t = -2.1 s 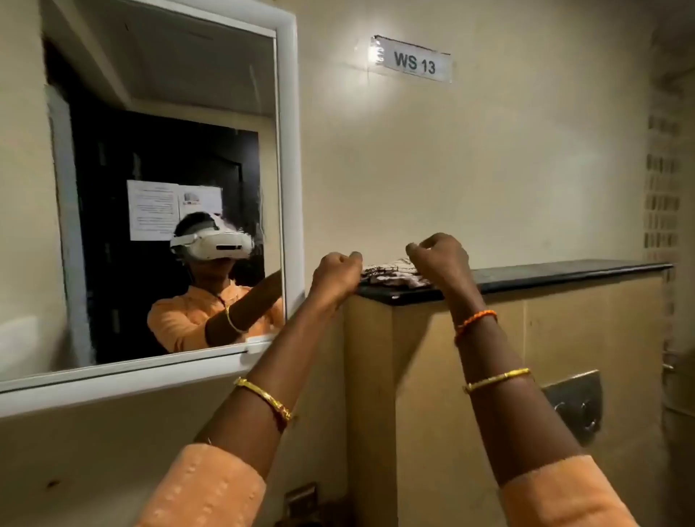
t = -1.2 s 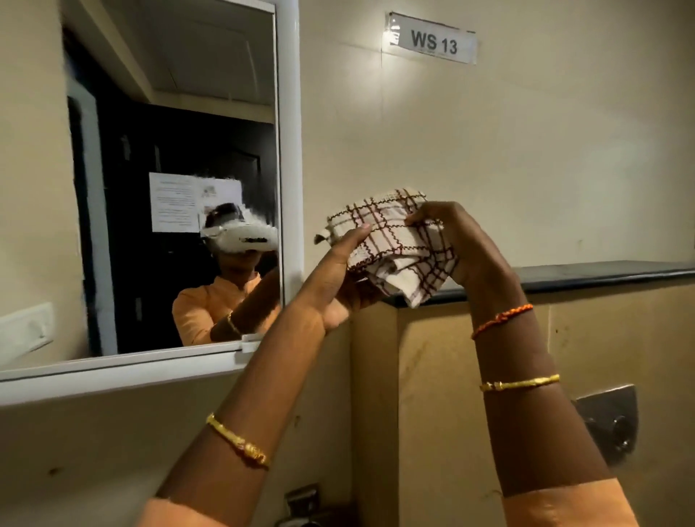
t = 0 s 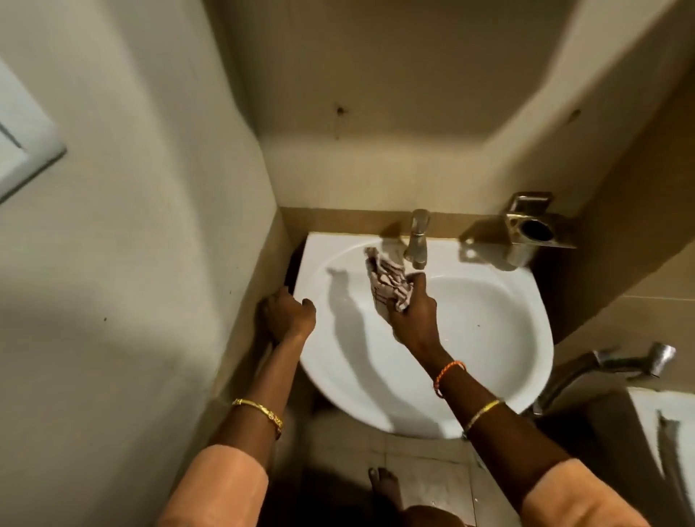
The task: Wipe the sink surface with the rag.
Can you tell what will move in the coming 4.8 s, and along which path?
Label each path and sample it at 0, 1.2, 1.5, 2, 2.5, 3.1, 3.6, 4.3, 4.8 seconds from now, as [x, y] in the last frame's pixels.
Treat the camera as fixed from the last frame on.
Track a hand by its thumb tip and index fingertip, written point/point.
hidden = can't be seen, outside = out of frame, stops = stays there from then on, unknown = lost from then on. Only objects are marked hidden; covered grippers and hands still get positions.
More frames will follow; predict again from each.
white and maroon checkered rag: [389, 281] [332, 254] [376, 241] [373, 241] [354, 239] [347, 240] [318, 241] [319, 239] [293, 289]
left hand: [306, 302]/[288, 294] [301, 318]/[289, 309] [301, 318]/[287, 310] [301, 317]/[289, 308] [299, 316]/[288, 313] [298, 320]/[287, 317] [298, 319]/[289, 314] [301, 353]/[293, 345] [298, 369]/[275, 357]
right hand: [388, 299]/[400, 282] [334, 271]/[322, 254] [379, 260]/[373, 247] [372, 261]/[363, 244] [352, 256]/[345, 239] [348, 252]/[346, 241] [319, 270]/[311, 258] [314, 257]/[308, 246] [295, 296]/[288, 290]

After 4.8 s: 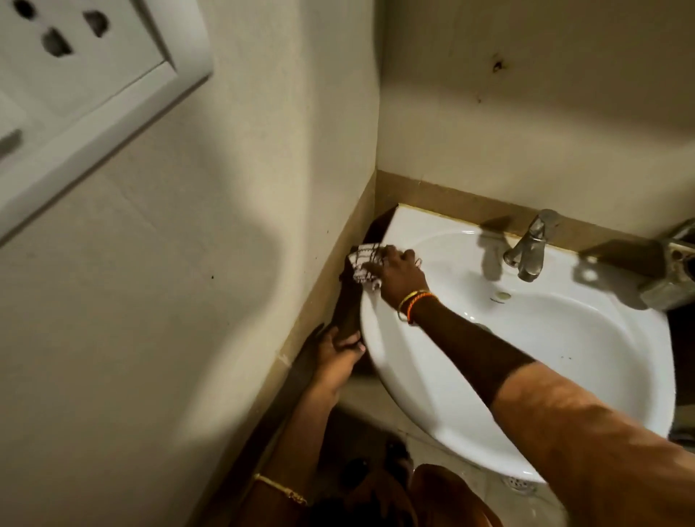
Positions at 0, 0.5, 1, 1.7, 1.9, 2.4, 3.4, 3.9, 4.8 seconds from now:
white and maroon checkered rag: [375, 264] [360, 326] [398, 404] [460, 442] [419, 417] [558, 466] [578, 461] [617, 475] [658, 393]
left hand: [363, 351]/[340, 329] [322, 333]/[339, 335] [339, 339]/[363, 345] [402, 388]/[385, 389] [392, 387]/[379, 389] [477, 479]/[467, 455] [501, 480]/[506, 465] [559, 476]/[539, 441] [579, 493]/[561, 465]
right hand: [376, 274]/[368, 264] [368, 344]/[355, 325] [419, 429]/[393, 416] [459, 464]/[459, 421] [413, 435]/[414, 402] [554, 487]/[546, 460] [576, 496]/[566, 455] [598, 477]/[612, 462] [651, 401]/[650, 378]

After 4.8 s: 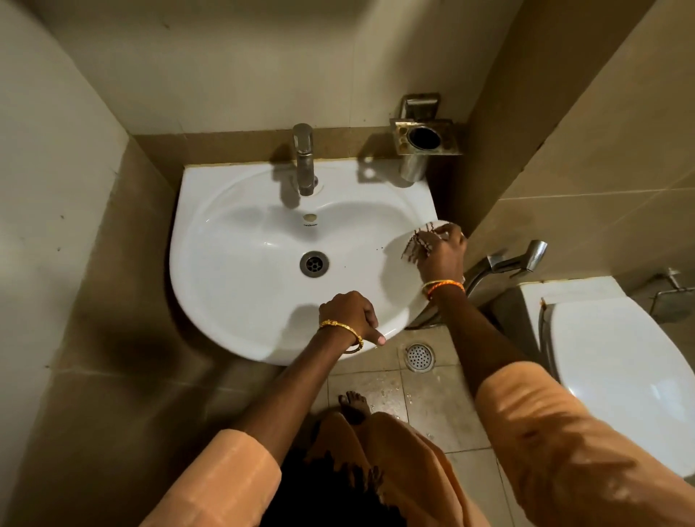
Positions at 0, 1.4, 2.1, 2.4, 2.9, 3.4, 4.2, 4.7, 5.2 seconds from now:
white and maroon checkered rag: [429, 242] [422, 198] [385, 174] [348, 170] [340, 162] [363, 174] [343, 200] [276, 167] [256, 171]
left hand: [386, 341]/[374, 328] [420, 309]/[413, 293] [420, 306]/[412, 293] [412, 302]/[405, 295] [409, 301]/[400, 299] [320, 271]/[318, 272] [190, 284]/[177, 270] stops
right hand: [426, 251]/[423, 234] [424, 231]/[423, 206] [385, 203]/[378, 179] [357, 202]/[337, 185] [315, 187]/[329, 169] [328, 196]/[344, 170] [323, 213]/[327, 194] [271, 180]/[268, 162] [246, 183]/[243, 169]

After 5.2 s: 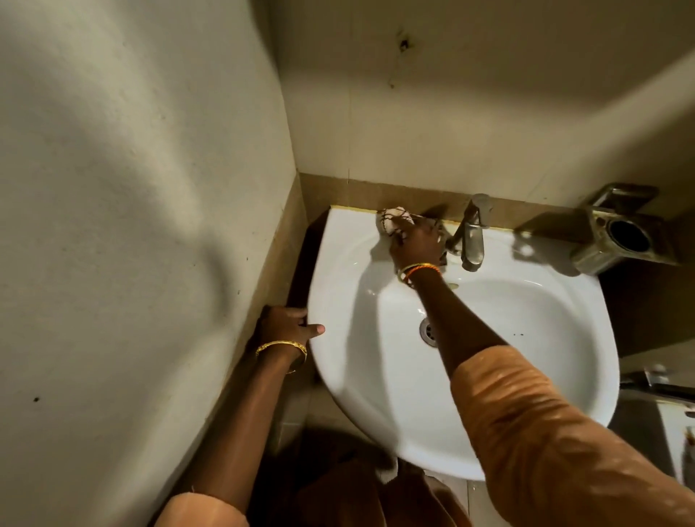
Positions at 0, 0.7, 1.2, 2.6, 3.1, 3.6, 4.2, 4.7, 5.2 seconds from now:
white and maroon checkered rag: [407, 228] [338, 314] [335, 299] [438, 405] [527, 406] [573, 380] [591, 319] [500, 295] [470, 308]
left hand: [323, 333]/[307, 313] [307, 335]/[309, 309] [291, 343]/[298, 314] [337, 365]/[322, 351] [332, 366]/[304, 351] [334, 369]/[307, 350] [328, 359]/[304, 336] [333, 338]/[318, 321] [327, 337]/[317, 319]
right hand: [395, 239]/[392, 222] [330, 330]/[328, 303] [328, 309]/[326, 294] [404, 407]/[403, 387] [492, 423]/[480, 400] [541, 407]/[523, 389] [569, 346]/[569, 317] [491, 301]/[518, 293] [472, 319]/[479, 297]

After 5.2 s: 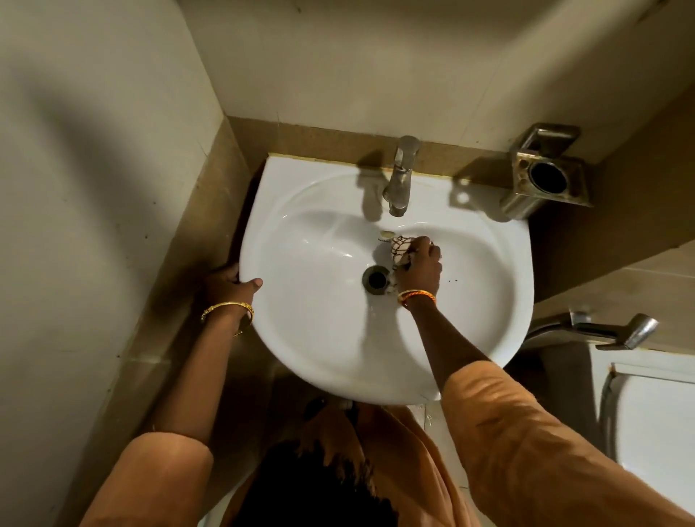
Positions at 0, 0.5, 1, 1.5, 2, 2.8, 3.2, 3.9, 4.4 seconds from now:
white and maroon checkered rag: [407, 256] [412, 268] [426, 253] [442, 236] [380, 244] [331, 241] [284, 268] [439, 318] [442, 327]
right hand: [408, 266]/[416, 246] [390, 280]/[402, 261] unknown

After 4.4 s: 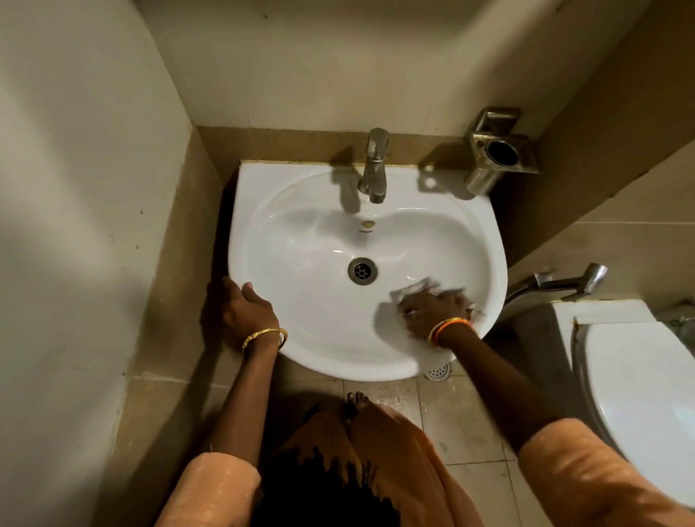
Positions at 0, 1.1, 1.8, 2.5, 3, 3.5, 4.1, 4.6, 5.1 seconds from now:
white and maroon checkered rag: [432, 301] [396, 239] [411, 261] [351, 264] [434, 266] [308, 301] [440, 317] [324, 330] [322, 246]
left hand: [245, 285]/[222, 277] [253, 284]/[229, 278] [251, 284]/[228, 278] [249, 283]/[227, 277] [249, 283]/[227, 277] [248, 281]/[229, 277] [247, 285]/[223, 279] [248, 285]/[228, 279] [245, 275]/[230, 265]
right hand: [408, 315]/[403, 303] [371, 250]/[403, 234] [387, 284]/[394, 263] [326, 284]/[332, 263] [411, 292]/[412, 266] [282, 309]/[296, 289] [418, 337]/[426, 298] [306, 331]/[314, 322] [332, 213]/[309, 219]

